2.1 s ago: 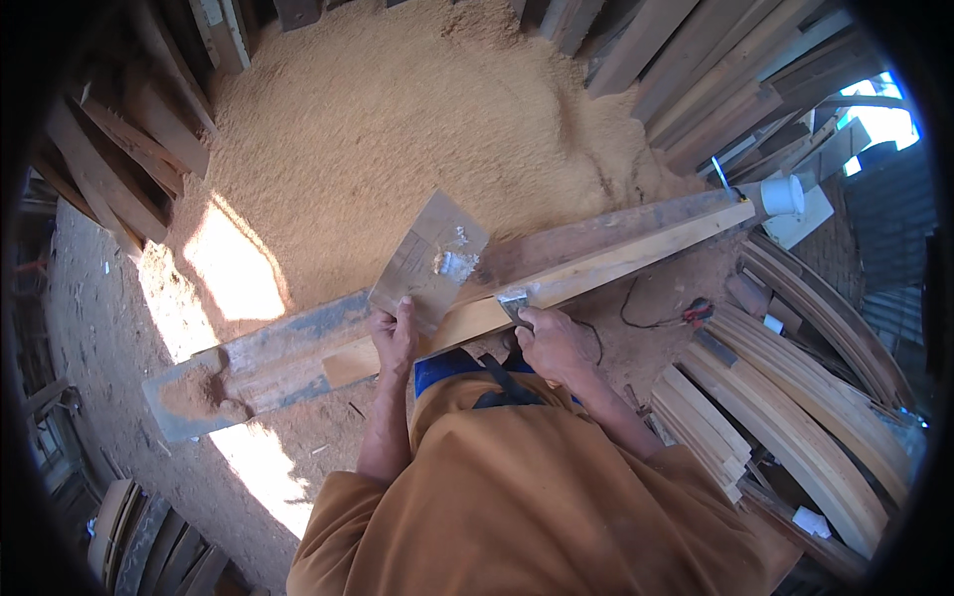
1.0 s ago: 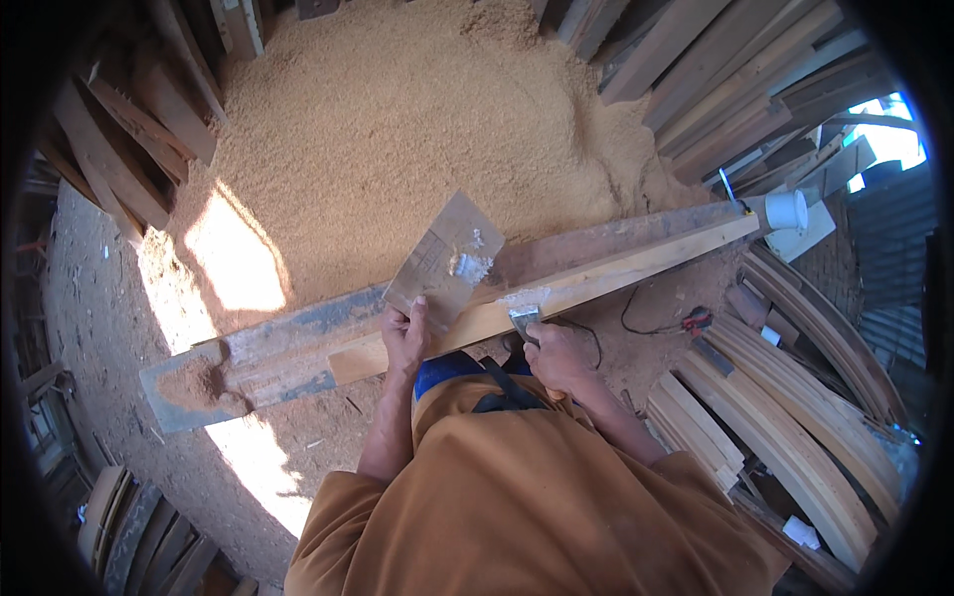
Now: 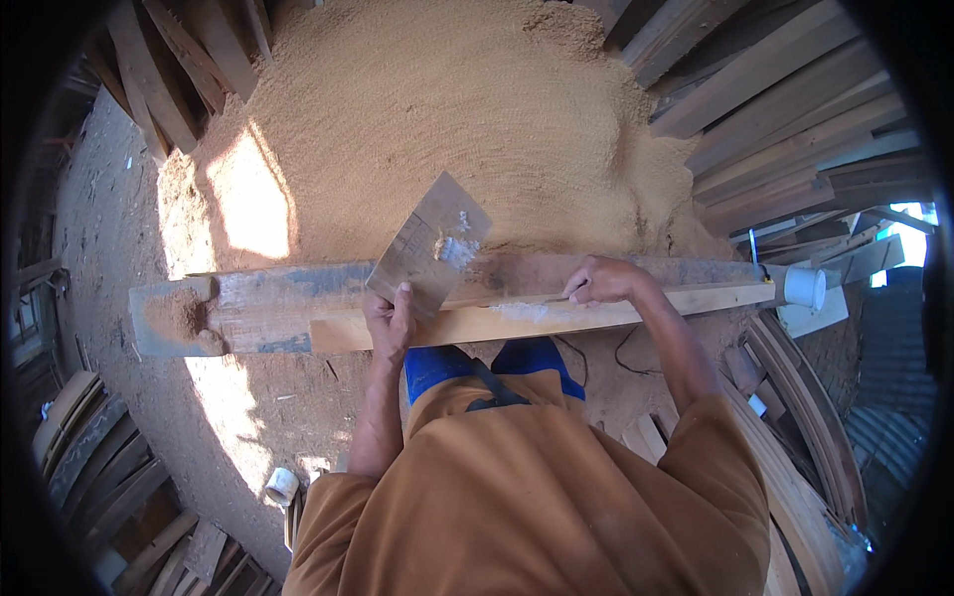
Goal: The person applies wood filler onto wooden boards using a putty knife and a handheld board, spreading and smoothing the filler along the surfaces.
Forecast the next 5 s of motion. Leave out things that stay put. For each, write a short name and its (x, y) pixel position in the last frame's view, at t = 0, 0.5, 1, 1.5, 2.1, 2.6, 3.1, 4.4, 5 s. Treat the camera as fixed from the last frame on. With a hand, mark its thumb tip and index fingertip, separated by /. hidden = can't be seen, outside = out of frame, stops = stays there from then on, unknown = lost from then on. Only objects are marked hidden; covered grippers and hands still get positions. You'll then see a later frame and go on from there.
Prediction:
putty knife: (560, 299) (488, 288) (512, 294) (533, 302) (522, 295) (517, 270) (521, 305) (480, 280) (506, 302)
thin rectangular filler palette board: (429, 246) (401, 242) (406, 244) (412, 243) (397, 248) (395, 249) (398, 247) (422, 250) (376, 270)
left hand: (402, 284)/(409, 292) (385, 283)/(395, 296) (388, 284)/(400, 294) (398, 290)/(404, 291) (384, 297)/(390, 297) (382, 297)/(390, 299) (384, 294)/(391, 295) (411, 285)/(416, 286) (365, 311)/(368, 303)
right hand: (572, 303)/(567, 295) (512, 296)/(496, 286) (547, 298)/(523, 288) (566, 301)/(537, 297) (541, 293)/(517, 294) (541, 281)/(525, 279) (545, 300)/(527, 296) (511, 265)/(501, 267) (538, 291)/(514, 293)

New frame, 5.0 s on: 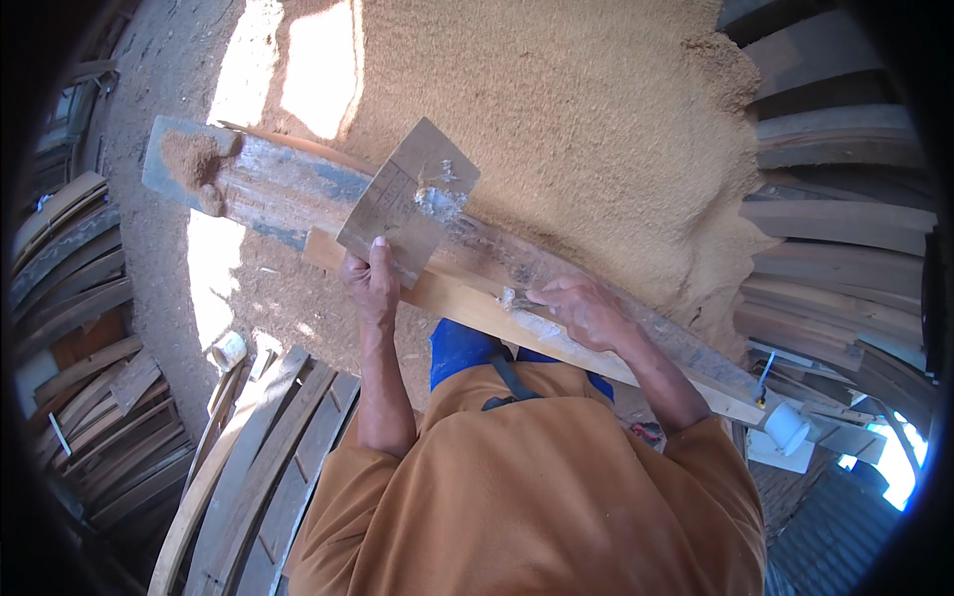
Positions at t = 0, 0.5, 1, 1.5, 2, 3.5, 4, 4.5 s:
putty knife: (523, 301) (531, 292) (531, 300) (542, 301) (538, 312) (529, 313) (523, 311) (561, 321)
thin rectangular filler palette board: (408, 203) (408, 202) (408, 201) (407, 201) (408, 202) (417, 200) (428, 203) (425, 203)
right hand: (561, 308)/(536, 296) (563, 304)/(542, 290) (560, 317)/(542, 305) (574, 318)/(560, 296) (561, 324)/(543, 308) (551, 344)/(541, 326) (540, 342)/(535, 331) (567, 352)/(578, 327)

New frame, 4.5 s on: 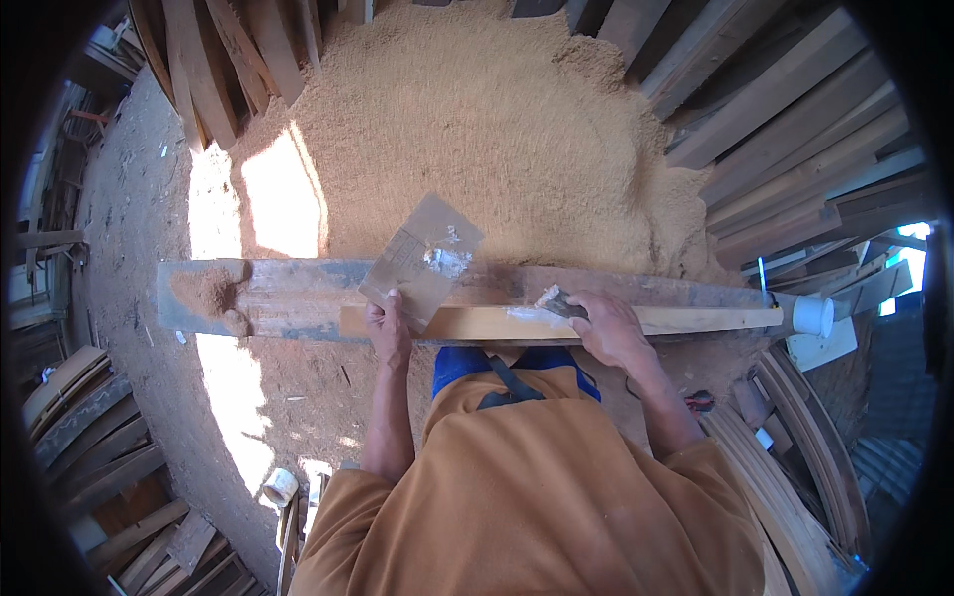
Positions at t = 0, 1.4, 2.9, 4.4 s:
putty knife: (562, 304) (592, 318) (592, 333) (582, 314)
thin rectangular filler palette board: (423, 262) (304, 296) stops
left hand: (391, 291)/(398, 287) (499, 324)/(525, 306) (514, 301)/(537, 284) (447, 344)/(462, 294)
right hand: (578, 324)/(577, 304) (598, 336)/(601, 315) (598, 356)/(597, 336) (598, 322)/(592, 311)

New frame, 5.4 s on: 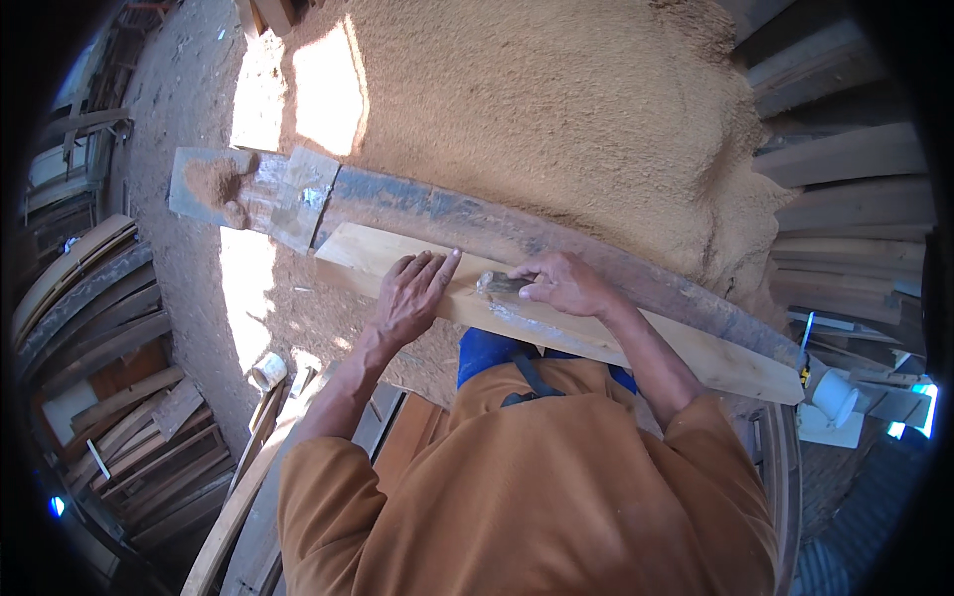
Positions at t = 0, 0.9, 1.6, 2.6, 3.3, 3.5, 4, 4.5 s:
putty knife: (505, 285) (519, 302) (507, 299) (583, 282) (601, 277) stops
left hand: (433, 288)/(454, 248) (437, 288)/(456, 253) (434, 292)/(453, 260) (436, 289)/(459, 253) (470, 306)/(499, 267) (468, 308)/(498, 274) (468, 308)/(499, 277) (474, 310)/(498, 262)
right hand: (527, 299)/(520, 282) (543, 310)/(524, 296) (534, 302)/(517, 290) (577, 312)/(580, 277) (602, 301)/(612, 292) stops

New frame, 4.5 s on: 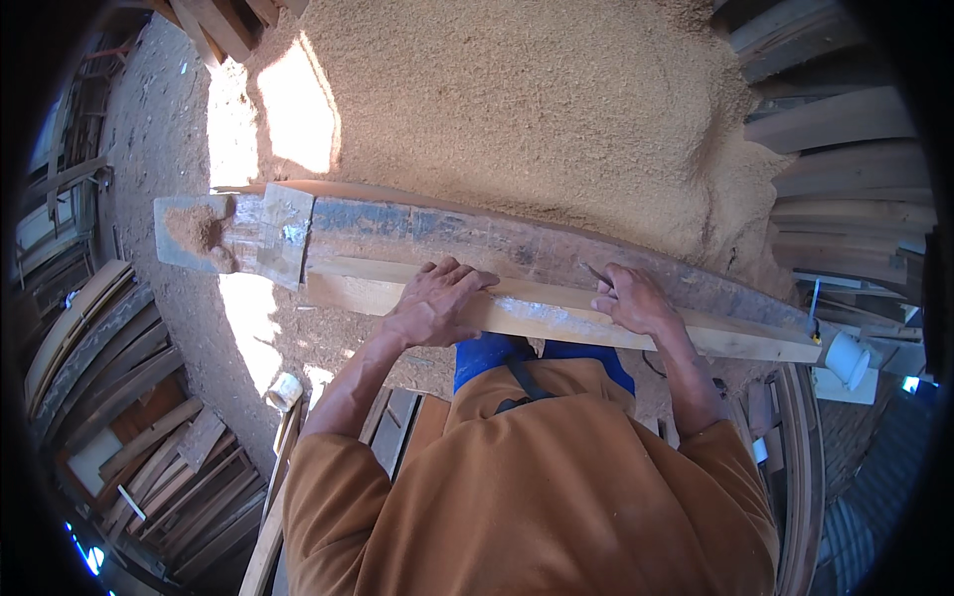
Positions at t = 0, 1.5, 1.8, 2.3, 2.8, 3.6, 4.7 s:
putty knife: (598, 276) (516, 293) (534, 291) (549, 288) (556, 261) (548, 271) (578, 281)
left hand: (472, 329)/(489, 278) (435, 278)/(449, 259) (436, 274)/(445, 263) (448, 287)/(440, 262) (460, 327)/(487, 283) (463, 321)/(480, 275) (452, 259)/(443, 233)
right hand: (599, 303)/(610, 289) (536, 297)/(516, 286) (555, 295)/(532, 288) (568, 293)/(548, 281) (578, 266)/(565, 251) (571, 281)/(559, 266) (593, 293)/(575, 281)

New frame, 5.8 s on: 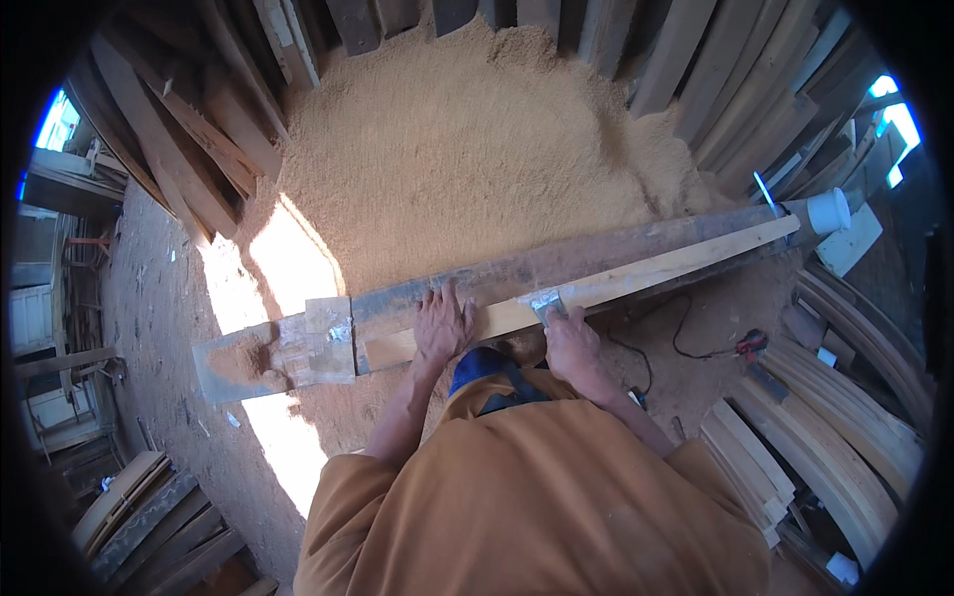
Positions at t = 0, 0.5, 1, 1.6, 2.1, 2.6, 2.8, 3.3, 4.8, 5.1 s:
putty knife: (550, 308) (546, 318) (558, 335) (647, 288) (656, 287) (618, 293) (619, 293) (577, 297) (562, 308) (557, 306)
left hand: (471, 304)/(450, 282) (474, 302)/(454, 278) (473, 302)/(454, 278) (467, 305)/(452, 282) (460, 305)/(443, 283) (457, 301)/(436, 284) (458, 301)/(436, 285) (463, 301)/(441, 283) (518, 300)/(536, 278) (522, 300)/(539, 290)
right hand: (549, 333)/(552, 315) (551, 336)/(554, 323) (567, 348)/(566, 332) (653, 303)/(650, 279) (666, 301)/(659, 280) (635, 307)/(624, 289) (634, 305)/(622, 287) (596, 307)/(582, 291) (574, 328)/(569, 304) (561, 333)/(563, 308)

